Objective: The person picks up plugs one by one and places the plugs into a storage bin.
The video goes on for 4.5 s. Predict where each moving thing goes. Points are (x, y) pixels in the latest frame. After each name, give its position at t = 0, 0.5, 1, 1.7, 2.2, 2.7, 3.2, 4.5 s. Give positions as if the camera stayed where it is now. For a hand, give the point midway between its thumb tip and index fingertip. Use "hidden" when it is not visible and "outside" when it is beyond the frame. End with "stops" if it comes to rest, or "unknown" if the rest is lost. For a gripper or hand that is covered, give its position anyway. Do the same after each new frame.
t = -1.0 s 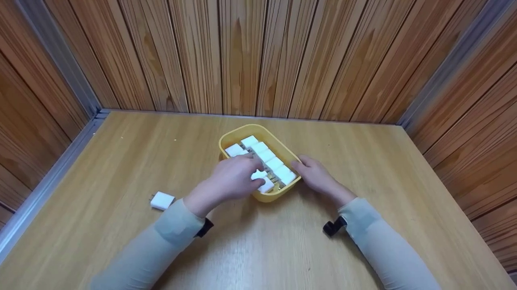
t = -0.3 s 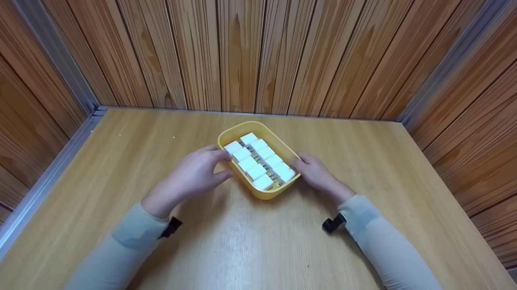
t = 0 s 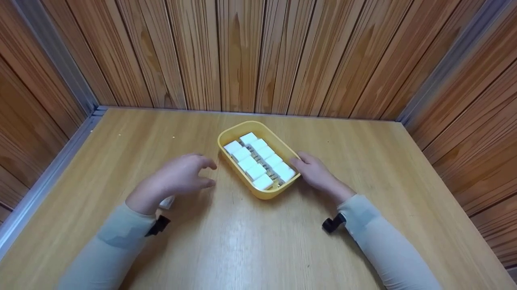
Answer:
white plug adapter: (166, 202) (166, 202) (162, 205) (164, 205) (177, 195) (189, 186) (198, 175) (238, 161)
left hand: (218, 177) (193, 192) (178, 203) (172, 199) (182, 195) (195, 187) (206, 177) (248, 163)

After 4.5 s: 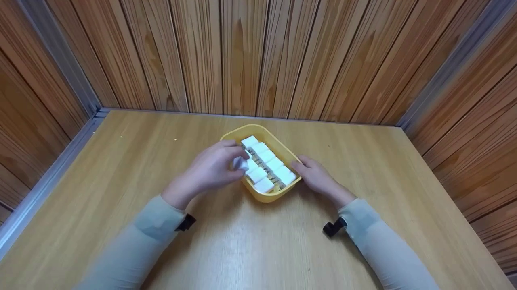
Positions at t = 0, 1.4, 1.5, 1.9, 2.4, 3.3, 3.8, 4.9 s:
white plug adapter: (240, 164) (264, 179) (265, 180) (269, 182) (271, 183) (271, 185) (272, 186) (276, 189)
left hand: (250, 167) (273, 181) (275, 182) (277, 185) (279, 186) stops

